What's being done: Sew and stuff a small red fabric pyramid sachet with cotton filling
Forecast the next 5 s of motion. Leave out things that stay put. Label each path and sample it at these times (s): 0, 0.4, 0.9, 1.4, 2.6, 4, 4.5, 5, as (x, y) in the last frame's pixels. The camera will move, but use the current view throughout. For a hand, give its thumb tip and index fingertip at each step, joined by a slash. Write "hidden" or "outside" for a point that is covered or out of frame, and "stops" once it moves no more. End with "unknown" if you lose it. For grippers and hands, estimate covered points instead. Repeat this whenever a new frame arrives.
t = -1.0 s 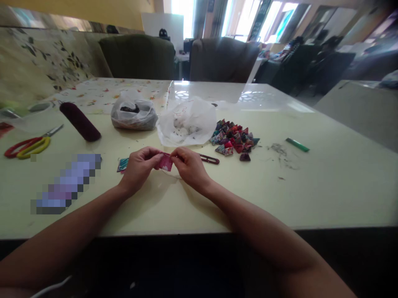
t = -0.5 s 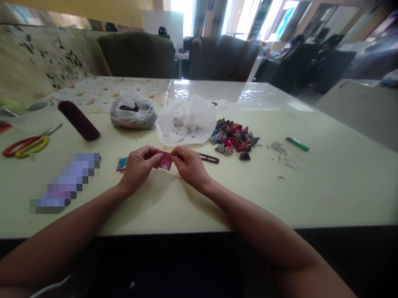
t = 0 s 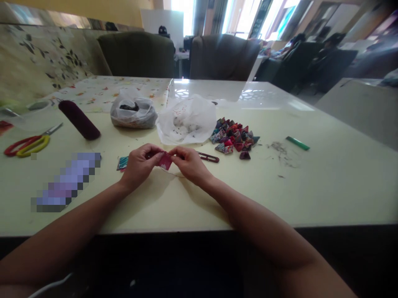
small red fabric pouch: (165, 161) (165, 161) (164, 162) (163, 162) (168, 168) (154, 157) (149, 154) (158, 154)
sewing needle with dark thread: (170, 154) (170, 155) (169, 154) (169, 154) (168, 158) hidden hidden (311, 152)
left hand: (164, 154)/(163, 154) (166, 154)/(164, 154) (165, 153)/(165, 154) (165, 153)/(166, 154) (173, 161)/(169, 166) (154, 150)/(152, 151) (150, 146)/(148, 147) (157, 147)/(155, 148)

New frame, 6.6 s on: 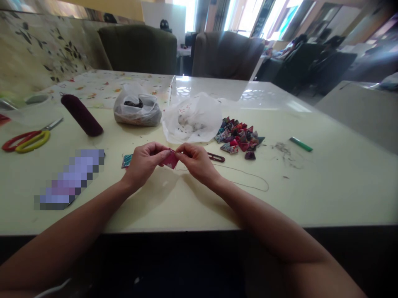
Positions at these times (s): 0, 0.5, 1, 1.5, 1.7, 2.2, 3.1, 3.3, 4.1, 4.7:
left hand: (171, 152)/(169, 152) (173, 152)/(170, 153) (175, 154)/(171, 156) (173, 152)/(171, 154) (173, 152)/(170, 156) (172, 152)/(170, 155) (173, 156)/(169, 159) (172, 153)/(169, 155) (176, 157)/(170, 160) (178, 161)/(173, 165)

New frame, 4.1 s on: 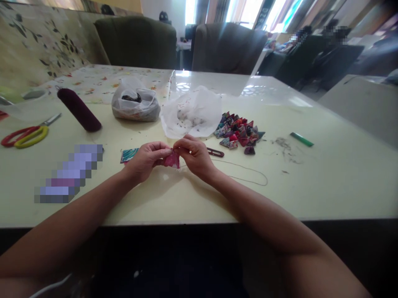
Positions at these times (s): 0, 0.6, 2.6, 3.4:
small red fabric pouch: (172, 158) (171, 158) (166, 151) (171, 157)
sewing needle with dark thread: (173, 148) (171, 150) (297, 146) (180, 149)
left hand: (174, 151)/(168, 154) (176, 155)/(171, 159) (166, 143)/(162, 145) (172, 147)/(168, 152)
right hand: (176, 148)/(175, 153) (174, 151)/(173, 154) (306, 117)/(302, 123) (178, 150)/(183, 158)

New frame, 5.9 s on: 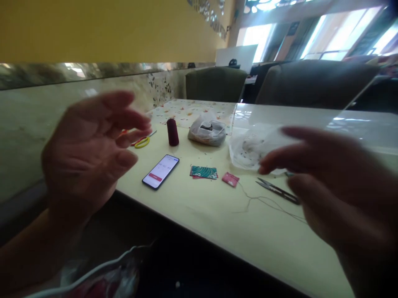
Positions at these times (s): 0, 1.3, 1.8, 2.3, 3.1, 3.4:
left hand: (138, 151)/(131, 109) (203, 221)/(200, 210) unknown
right hand: (264, 174)/(258, 146) (186, 206)/(183, 201) unknown

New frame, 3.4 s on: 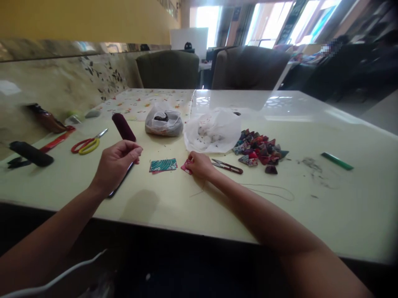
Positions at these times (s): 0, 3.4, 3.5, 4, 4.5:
right hand: (187, 165)/(188, 163) (189, 151)/(190, 121) (169, 169)/(166, 155) (117, 189)/(104, 180) (119, 193)/(101, 182)

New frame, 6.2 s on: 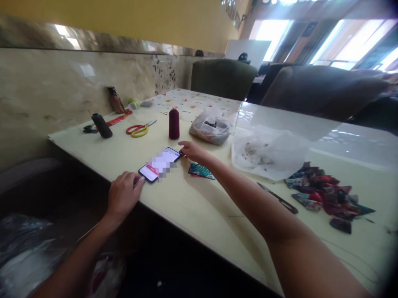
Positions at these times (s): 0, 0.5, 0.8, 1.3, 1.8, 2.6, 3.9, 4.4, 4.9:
small red fabric pouch: (229, 181) (229, 181) (229, 181) (229, 181) (232, 180) (227, 187) (238, 184) (241, 177) (241, 179)
white charging cable with yellow tag: (139, 181) (140, 180) (139, 182) (133, 188) stops
left hand: (142, 179)/(140, 181) (143, 177)/(140, 182) (141, 179)/(136, 176) (225, 206)/(222, 212) (236, 173)/(236, 176) (232, 181)/(231, 179) (246, 176)/(236, 180) (243, 172)/(235, 164) (245, 176)/(242, 179)
right hand: (184, 150)/(177, 144) (183, 149)/(178, 145) (190, 150)/(185, 145) (231, 186)/(234, 173) (236, 184)/(233, 183) (248, 183)/(243, 176) (250, 178)/(250, 183) (251, 177)/(252, 182) (248, 180)/(249, 183)

